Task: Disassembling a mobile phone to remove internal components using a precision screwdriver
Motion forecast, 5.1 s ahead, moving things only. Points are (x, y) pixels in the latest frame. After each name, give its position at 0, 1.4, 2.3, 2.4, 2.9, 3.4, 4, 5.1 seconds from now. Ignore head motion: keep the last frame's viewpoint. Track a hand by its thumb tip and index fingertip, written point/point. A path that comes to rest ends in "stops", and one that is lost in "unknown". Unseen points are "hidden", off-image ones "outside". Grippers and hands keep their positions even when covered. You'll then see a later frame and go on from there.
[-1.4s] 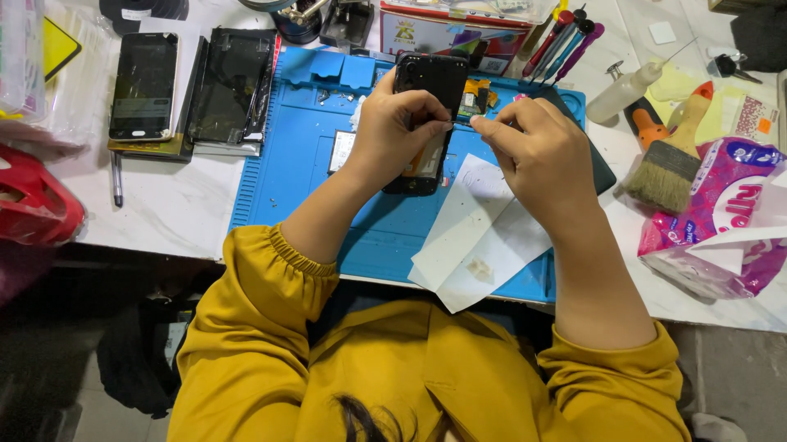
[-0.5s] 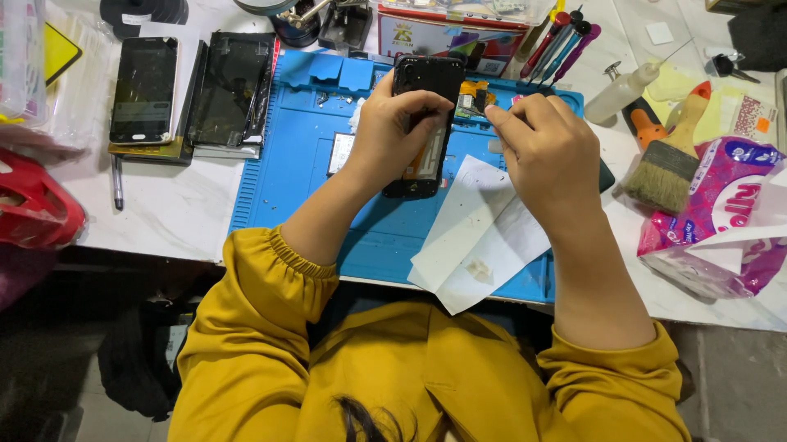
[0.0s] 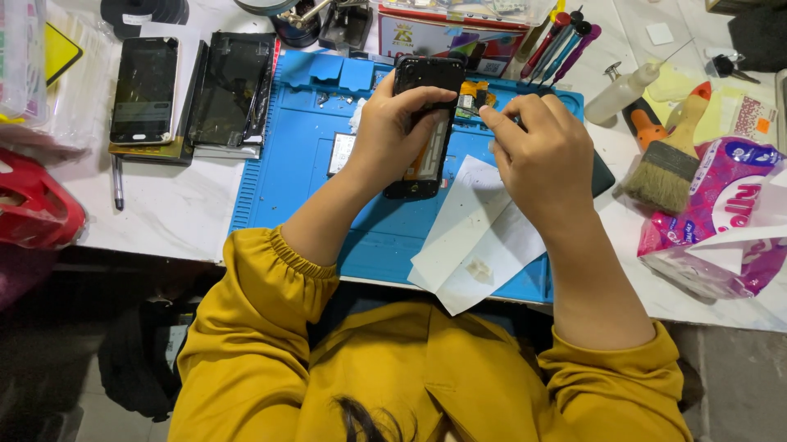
opened black phone with orange flex cable: (422, 126) (421, 125) (423, 127) (423, 128) (430, 121) (436, 111) (419, 113) (371, 91)
silver precision screwdriver: (510, 122) (497, 125) (497, 128) (497, 128) (494, 125) (489, 125) (511, 122) (502, 154)
left hand: (439, 112)/(451, 95) (430, 106)/(442, 75) (432, 108)/(444, 78) (432, 108)/(444, 78) (433, 115)/(453, 82) (430, 117)/(464, 92) (429, 98)/(432, 59) (360, 50)/(342, 32)
right hand: (506, 126)/(485, 109) (493, 133)/(483, 112) (492, 130)/(480, 112) (491, 129)/(479, 112) (509, 127)/(485, 109) (493, 132)/(489, 109) (503, 121)/(501, 108) (488, 164)/(480, 162)

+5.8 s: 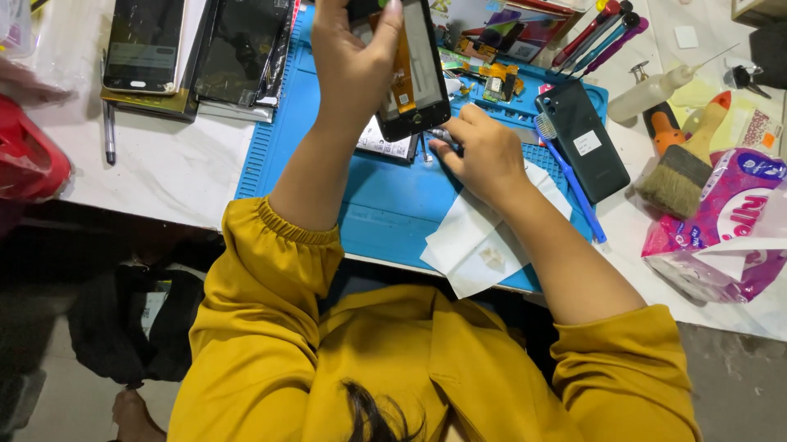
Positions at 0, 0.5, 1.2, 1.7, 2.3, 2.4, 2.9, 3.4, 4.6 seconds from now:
opened black phone with orange flex cable: (401, 56) (411, 75) (473, 198) stops
silver precision screwdriver: (450, 141) (473, 128) (539, 80) (573, 68) (579, 63) (571, 66) (551, 81) stops
flat silver-white phone battery: (384, 140) (384, 140) (384, 140) (422, 136) (431, 98) (430, 96) (407, 134) hidden hidden
left hand: (397, 2)/outside (422, 37)/outside (480, 164)/(494, 135) (397, 182)/(424, 115) (417, 85)/(411, 86) (410, 75)/(415, 77) (421, 104)/(417, 99) (427, 127)/(435, 122) (433, 113)/(441, 113)
right hand: (434, 143)/(446, 135) (462, 129)/(461, 122) (534, 93)/(541, 76) (567, 73)/(597, 54) (595, 62)/(588, 57) (589, 61)/(581, 58) (561, 72)/(556, 72) (561, 70)/(556, 72) (553, 74)/(548, 74)

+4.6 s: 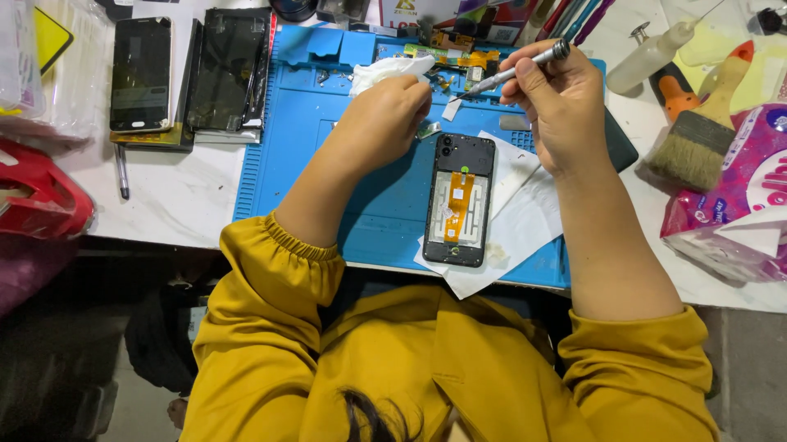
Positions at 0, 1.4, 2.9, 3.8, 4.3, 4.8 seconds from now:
silver precision screwdriver: (514, 72) (523, 82) (471, 100) (450, 115) (456, 139) (441, 142)
left hand: (410, 116)/(417, 115) (452, 110)/(455, 87) (438, 148)/(446, 136) (430, 166)/(430, 157) (430, 152)/(427, 146) (425, 148)/(424, 135)
right hand: (516, 60)/(512, 61) (534, 74)/(551, 63) (455, 121)/(482, 70) (438, 140)/(456, 87) (435, 140)/(437, 117) (427, 150)/(434, 139)

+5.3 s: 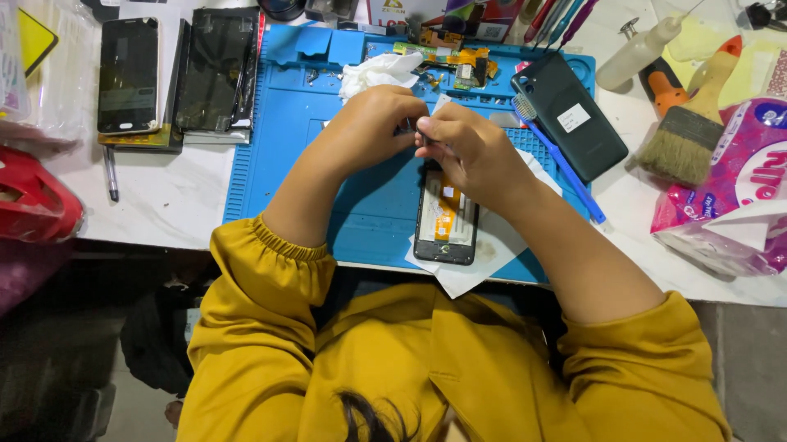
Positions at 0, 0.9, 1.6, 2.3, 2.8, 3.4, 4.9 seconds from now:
silver precision screwdriver: (427, 138) (432, 130) (436, 122) (433, 128) (442, 111) (447, 112) (499, 95)
left hand: (417, 139)/(415, 130) (380, 118)/(389, 125) (379, 128)/(384, 131) (392, 131)/(396, 131) (392, 126)/(393, 123) (390, 122)/(390, 127) (441, 117)/(441, 110)
right hand: (416, 146)/(418, 127) (435, 145)/(435, 116) (418, 154)/(439, 111) (437, 149)/(437, 114) (426, 133)/(446, 90) (434, 141)/(460, 94) (472, 112)/(555, 76)

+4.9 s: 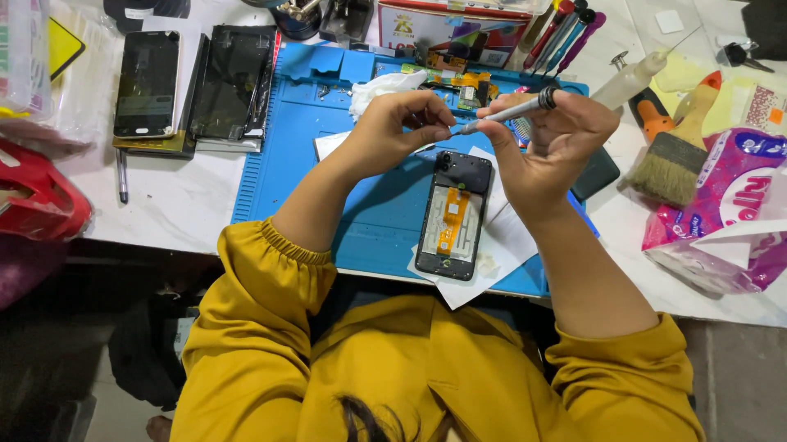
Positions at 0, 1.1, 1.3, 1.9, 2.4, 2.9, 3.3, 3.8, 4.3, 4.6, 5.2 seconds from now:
silver precision screwdriver: (508, 113) (511, 110) (511, 108) (505, 109) (459, 128) (453, 130) (446, 142) (447, 155) (440, 150) (444, 142) (451, 136)
left hand: (450, 132)/(451, 125) (450, 135)/(454, 120) (453, 140)/(453, 124) (451, 132)/(448, 120) (430, 102)/(428, 104) (431, 103)/(429, 106) (415, 84)/(414, 89) (402, 94)/(402, 95) (385, 123)/(381, 121) (389, 128)/(385, 118) (389, 171)/(391, 165)
right hand: (482, 127)/(560, 97) (487, 121)/(571, 92) (490, 116)/(561, 100) (482, 117)/(553, 96) (440, 153)/(470, 112) (439, 154)/(463, 113) (431, 156)/(452, 133) (424, 166)/(436, 138) (425, 161)/(441, 138) (446, 155)/(449, 127) (448, 149)/(456, 119)

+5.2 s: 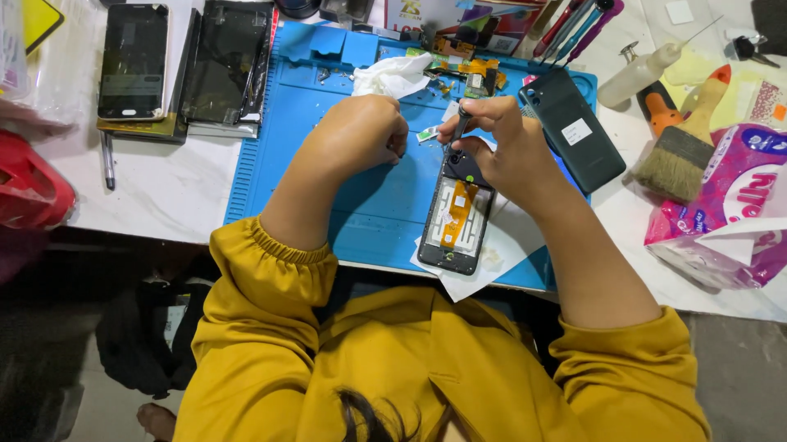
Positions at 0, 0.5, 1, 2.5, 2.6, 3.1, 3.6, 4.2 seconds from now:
silver precision screwdriver: (460, 126) (463, 122) (496, 107) (530, 100) (534, 100) (536, 98) (532, 96) (558, 80)
left hand: (391, 160)/(393, 155) (401, 145)/(402, 142) (446, 122)/(447, 113) (457, 121)/(468, 114) (457, 123)/(467, 114) (461, 128)/(468, 118) (460, 128)/(467, 110) (474, 188)/(477, 146)
right hand: (456, 140)/(467, 108) (450, 142)/(468, 107) (478, 117)/(530, 84) (514, 105)/(588, 85) (518, 103)/(591, 85) (522, 101)/(597, 81) (518, 96)/(592, 77) (533, 77)/(596, 56)

